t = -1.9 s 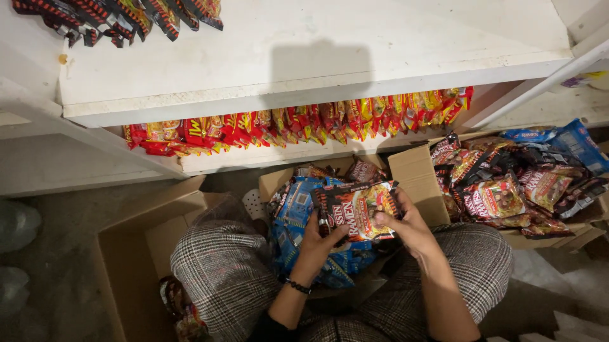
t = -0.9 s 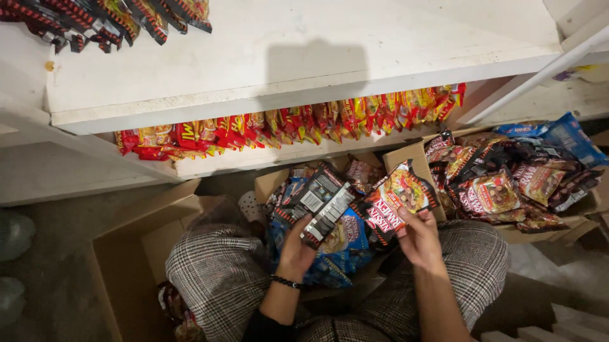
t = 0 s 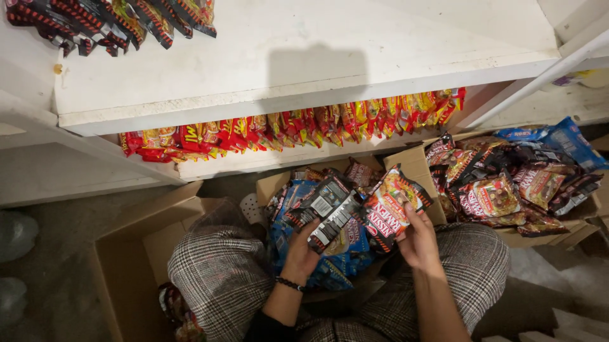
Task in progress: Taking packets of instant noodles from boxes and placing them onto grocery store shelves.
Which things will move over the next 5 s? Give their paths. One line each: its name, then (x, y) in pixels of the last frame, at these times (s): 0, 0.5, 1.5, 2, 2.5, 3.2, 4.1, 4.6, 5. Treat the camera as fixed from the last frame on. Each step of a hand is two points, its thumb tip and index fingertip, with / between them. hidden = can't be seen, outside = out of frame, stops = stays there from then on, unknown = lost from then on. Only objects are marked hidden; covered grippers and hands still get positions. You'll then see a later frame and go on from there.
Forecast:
black and red Nissin Ramen packet: (391, 207) (384, 197) (358, 214) (350, 203) (275, 19) outside outside stops
black and red Nissin Ramen packet: (329, 212) (328, 215) hidden hidden (246, 26) outside hidden hidden hidden
left hand: (316, 221)/(321, 213) (320, 222)/(322, 212) (319, 226)/(334, 209) (341, 231)/(323, 198) (281, 62)/(232, 22) outside (374, 167)/(369, 151) (382, 235)/(379, 228) (386, 244)/(379, 229)
right hand: (410, 205)/(400, 195) (402, 204)/(393, 191) (376, 210)/(376, 197) (388, 178)/(383, 172) (281, 91)/(286, 32) (242, 11)/outside (415, 163)/(414, 153) (398, 224)/(392, 214) (392, 233)/(390, 230)

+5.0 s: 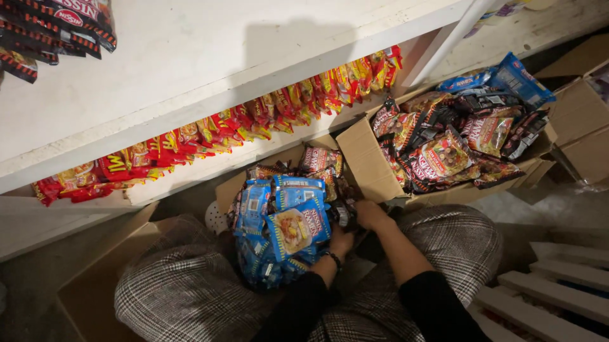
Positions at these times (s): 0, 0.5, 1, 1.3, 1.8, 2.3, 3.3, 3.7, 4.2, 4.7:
black and red Nissin Ramen packet: hidden hidden (373, 184) (396, 160) (337, 195) (328, 196) (310, 219) (315, 243) (322, 232) (319, 237)
black and red Nissin Ramen packet: (344, 215) (345, 216) (346, 216) (363, 208) (310, 191) (306, 197) (298, 218) (295, 227) (295, 227) hidden
left hand: (355, 228)/(347, 214) (352, 229)/(346, 219) (363, 227)/(360, 227) (351, 223)/(346, 226) (304, 214)/(297, 227) (321, 219)/(293, 192) (312, 237)/(287, 202) (305, 247)/(295, 216) (303, 256)/(285, 214) (274, 247)/(284, 217)
right hand: (360, 215)/(358, 212) (360, 217)/(356, 212) (383, 186)/(380, 181) (416, 166)/(415, 159) (351, 191)/(337, 184) (335, 215)/(334, 178) (315, 221)/(312, 197) (315, 213)/(314, 203) (330, 211)/(328, 213) (322, 215)/(314, 208)

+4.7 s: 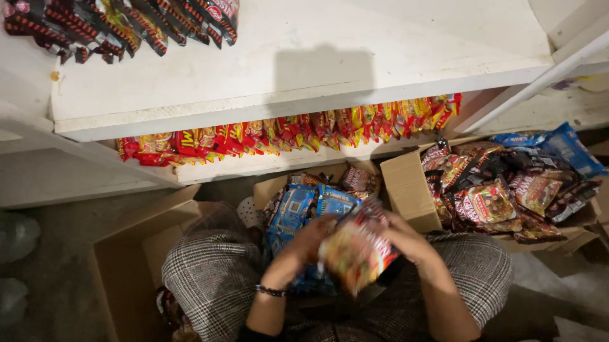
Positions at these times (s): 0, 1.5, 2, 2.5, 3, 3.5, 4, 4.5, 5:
black and red Nissin Ramen packet: (358, 249) (284, 41) outside outside (305, 10) (305, 10) (305, 10) outside outside
black and red Nissin Ramen packet: hidden (257, 37) outside outside outside stops
left hand: (327, 243)/(335, 220) (284, 74)/(258, 46) (258, 33)/outside (256, 24)/outside (321, 132)/(303, 98) (363, 201)/(360, 192) (346, 187)/(343, 178) (338, 34)/(355, 10) outside
right hand: (370, 227)/(361, 221) (281, 86)/(285, 35) (274, 41)/outside (270, 24)/outside (336, 89)/(332, 74) (388, 238)/(385, 227) (382, 225)/(378, 214) (366, 200)/(364, 192) (296, 48)/(304, 9)

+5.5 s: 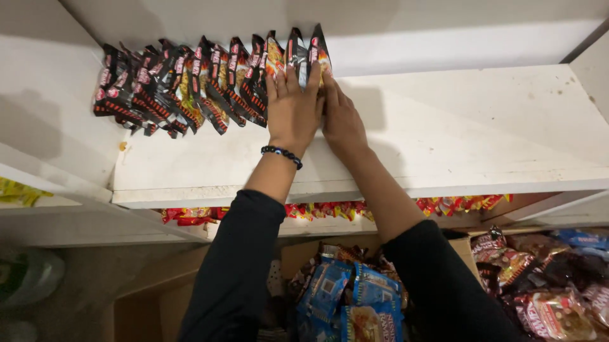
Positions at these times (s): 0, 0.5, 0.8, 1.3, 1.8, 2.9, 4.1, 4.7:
black and red Nissin Ramen packet: (320, 57) (342, 88) stops
black and red Nissin Ramen packet: (296, 57) (322, 88) stops
blue noodle packets: (364, 314) (364, 314) (364, 314) (367, 321) outside stops
dark Nissin Ramen packet: hidden hidden hidden hidden (361, 305) (355, 276) (350, 264) (322, 254)
black ramen packets: hidden hidden hidden hidden (391, 295) (400, 292) (376, 278) (343, 268)
left hand: (322, 94)/(311, 59) (364, 206)/(353, 172) (366, 292)/(362, 274) (368, 297)/(358, 270) outside (344, 295)/(346, 278) (347, 291)/(336, 267) (318, 280)/(312, 259)
right hand: (326, 108)/(328, 71) (375, 226)/(388, 204) (440, 298)/(437, 288) (382, 299)/(395, 272) (402, 298)/(401, 299) (412, 307)/(409, 287) (354, 318)/(384, 275) (333, 302)/(357, 263)

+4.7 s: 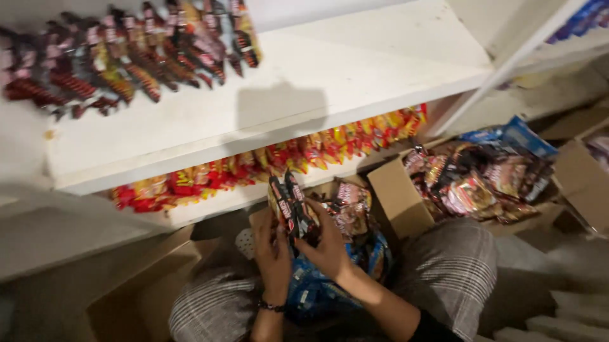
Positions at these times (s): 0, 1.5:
dark Nissin Ramen packet: (280, 204) (246, 161)
black ramen packets: (300, 209) (266, 156)
left hand: (281, 226)/(272, 211) (244, 186)/(229, 167)
right hand: (298, 239)/(310, 199) (271, 196)/(283, 153)

